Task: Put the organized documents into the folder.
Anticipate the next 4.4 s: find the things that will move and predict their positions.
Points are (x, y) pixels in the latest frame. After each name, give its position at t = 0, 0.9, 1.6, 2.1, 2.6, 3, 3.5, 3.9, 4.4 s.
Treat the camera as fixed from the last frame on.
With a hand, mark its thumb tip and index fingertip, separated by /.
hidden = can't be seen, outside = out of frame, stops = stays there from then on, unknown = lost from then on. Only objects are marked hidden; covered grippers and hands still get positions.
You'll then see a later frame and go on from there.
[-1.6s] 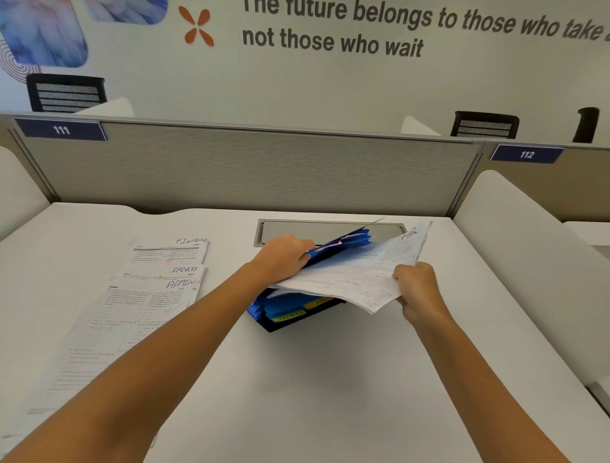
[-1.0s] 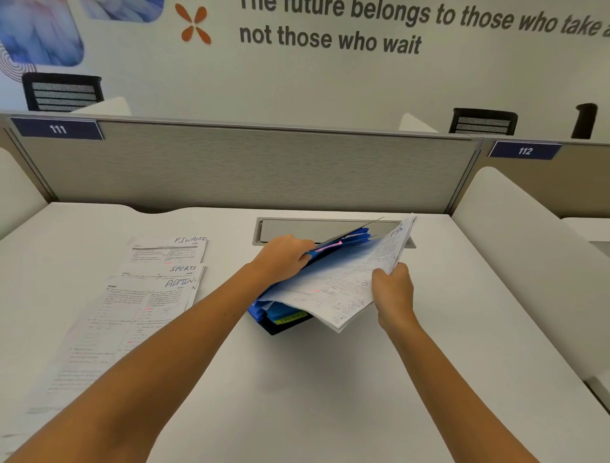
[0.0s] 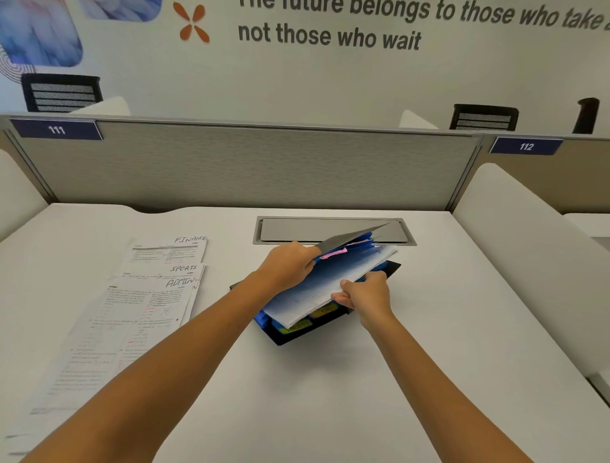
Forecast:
black and blue expanding folder: (319, 272) (317, 278) (301, 292) (270, 304) stops
paper stack marked ADMIN: (110, 344) (110, 344) (110, 344) (110, 344) (91, 350) (106, 332) (101, 341) (98, 330) (95, 344)
left hand: (313, 256)/(317, 250) (321, 269)/(317, 260) (296, 341)/(300, 318) (103, 375)/(115, 372) (99, 384)/(121, 369) (62, 362)/(99, 368) (60, 338)/(40, 319) (59, 329)/(91, 309) (32, 344)/(84, 321)
right hand: (346, 283)/(357, 276) (346, 288)/(346, 286) (377, 316)/(377, 306) (214, 361)/(217, 349) (111, 385)/(125, 375) (103, 388)/(122, 363) (138, 357)/(150, 337) (106, 358)/(133, 333) (118, 355)/(146, 326)

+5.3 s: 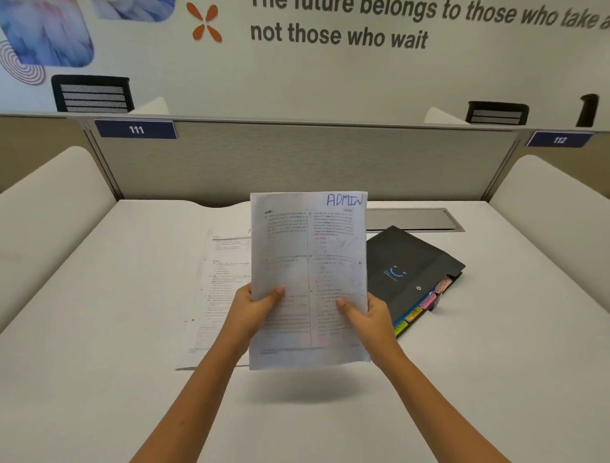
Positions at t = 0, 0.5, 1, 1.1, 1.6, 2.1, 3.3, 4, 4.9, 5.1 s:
black and blue expanding folder: (405, 275) (405, 275) (406, 268) (410, 266) (422, 262) (419, 261) (425, 274) (389, 276) (390, 281) (390, 281)
paper stack marked ADMIN: (309, 279) (435, 249) (530, 291) (528, 291) (519, 285) (533, 247) (405, 275) hidden hidden hidden
paper stack marked SPORTS: (219, 301) (219, 301) (219, 301) (219, 301) (219, 301) (219, 301) (219, 301) (219, 301) (219, 301) (245, 307)
left hand: (285, 286)/(282, 285) (366, 280)/(366, 279) (419, 296)/(405, 277) (415, 289)/(409, 280) (400, 233)/(392, 240) (405, 228)/(395, 237) (416, 242)/(407, 253) (414, 294)/(406, 295) (246, 330)/(245, 318) (244, 333)/(245, 318)
right hand: (338, 298)/(339, 292) (466, 273)/(466, 270) (551, 312)/(555, 316) (549, 311)/(551, 315) (551, 295)/(549, 292) (576, 252)/(576, 256) (427, 265)/(423, 266) (429, 292)/(428, 285) (288, 329)/(296, 315) (273, 327)/(280, 321)

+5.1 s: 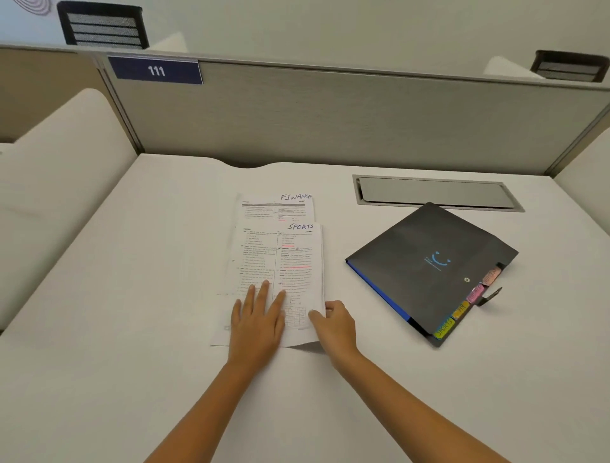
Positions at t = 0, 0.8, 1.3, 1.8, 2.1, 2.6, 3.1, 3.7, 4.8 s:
black and blue expanding folder: (432, 267) (432, 267) (432, 267) (432, 267) (432, 267) (432, 267) (436, 265) (450, 262) (450, 253)
paper stack marked SPORTS: (276, 282) (279, 267) (335, 251) (329, 289) (332, 290) (454, 254) (596, 287) (536, 287) (510, 288)
left hand: (280, 313)/(278, 296) (251, 257)/(256, 252) (303, 271)/(301, 250) (308, 297)/(302, 273) (317, 306)/(306, 288) (392, 272)/(396, 272) (472, 303)/(454, 273) (447, 248)/(450, 246) (442, 230)/(454, 216)
right hand: (312, 311)/(319, 303) (328, 312)/(329, 291) (360, 277)/(364, 260) (351, 297)/(359, 276) (361, 309)/(363, 302) (497, 271)/(497, 266) (609, 307)/outside (569, 301)/(567, 294) (540, 298)/(537, 292)

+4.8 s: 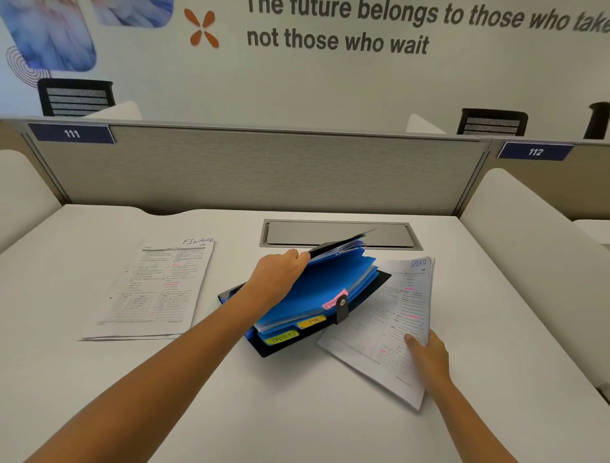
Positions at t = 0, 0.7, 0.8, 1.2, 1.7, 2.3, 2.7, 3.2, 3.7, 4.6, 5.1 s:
black and blue expanding folder: (310, 291) (310, 286) (311, 286) (309, 291) (311, 292) (312, 287) (309, 289) (312, 288) (317, 290) (307, 292) (324, 291)
paper stack marked SPORTS: (386, 327) (385, 326) (385, 325) (385, 326) (385, 327) (385, 326) (385, 327) (387, 332) (477, 255) (363, 284) (330, 301)
left hand: (288, 268)/(300, 255) (309, 283)/(296, 261) (302, 270)/(298, 258) (299, 271)/(310, 254) (297, 283)/(310, 268) (326, 314)/(302, 266) (303, 306)/(298, 276) (300, 273)/(306, 261) (310, 272)/(312, 262) (315, 273)/(318, 262) (319, 271)/(326, 261)
right hand: (408, 335)/(412, 329) (408, 336)/(411, 329) (408, 336)/(411, 330) (408, 335)/(411, 328) (408, 336)/(412, 329) (409, 336)/(411, 330) (408, 336)/(412, 329) (418, 333)/(419, 328) (514, 273)/(511, 274) (408, 280)/(400, 273) (352, 293)/(347, 292)

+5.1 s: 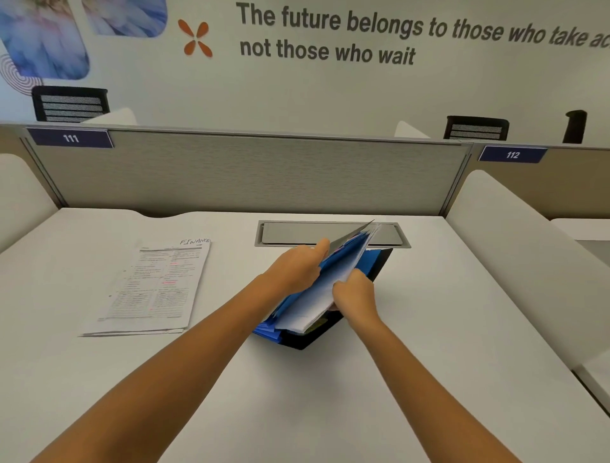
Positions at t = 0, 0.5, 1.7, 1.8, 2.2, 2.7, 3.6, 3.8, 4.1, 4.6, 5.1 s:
black and blue expanding folder: (317, 284) (321, 291) (309, 304) stops
paper stack marked SPORTS: (322, 291) (307, 311) hidden hidden hidden hidden hidden hidden hidden hidden hidden
paper stack marked FINANCE: (155, 286) (155, 286) (155, 286) (155, 286) (151, 282) (146, 278) (99, 286) (99, 284) (118, 289) (161, 288) (310, 262)
left hand: (312, 263)/(318, 253) (318, 270)/(320, 257) (156, 316)/(158, 310) (131, 315)/(133, 312) (121, 329)/(126, 318) (100, 304)/(89, 288) (37, 265)/(66, 259) (46, 264)/(66, 254) (70, 293)/(87, 278) (125, 291)/(131, 287) (234, 280)/(242, 299)
right hand: (343, 283)/(338, 283) (325, 292)/(324, 298) (259, 304)/(260, 285) (226, 305)/(225, 288) (177, 289)/(194, 281) (165, 295)/(172, 288) (104, 278)/(125, 267) (99, 275)/(122, 258) (117, 292)/(136, 275) (178, 292)/(180, 286) (333, 277)/(339, 271)

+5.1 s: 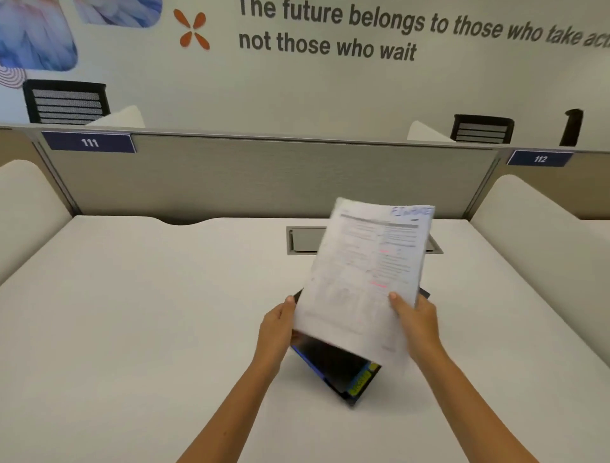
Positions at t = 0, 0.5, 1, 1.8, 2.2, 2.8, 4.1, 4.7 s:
black and blue expanding folder: (343, 363) (357, 316) (372, 319) (361, 307) (367, 295) (363, 309) (391, 325) (367, 320)
paper stack marked FINANCE: (367, 277) (495, 312) (487, 324) (474, 322) (499, 286) (449, 285) (369, 337) (377, 321)
left hand: (298, 300)/(307, 319) (383, 352)/(366, 314) (349, 308)/(364, 292) (347, 281)/(339, 274) (348, 257)/(336, 261) (370, 265)/(357, 269) (385, 286)/(372, 289) (367, 285)/(362, 284)
right hand: (399, 294)/(401, 287) (508, 330)/(512, 329) (502, 340)/(505, 340) (486, 339)/(488, 337) (512, 311)/(506, 307) (478, 296)/(467, 289) (385, 298)/(398, 275) (410, 316)/(419, 318)

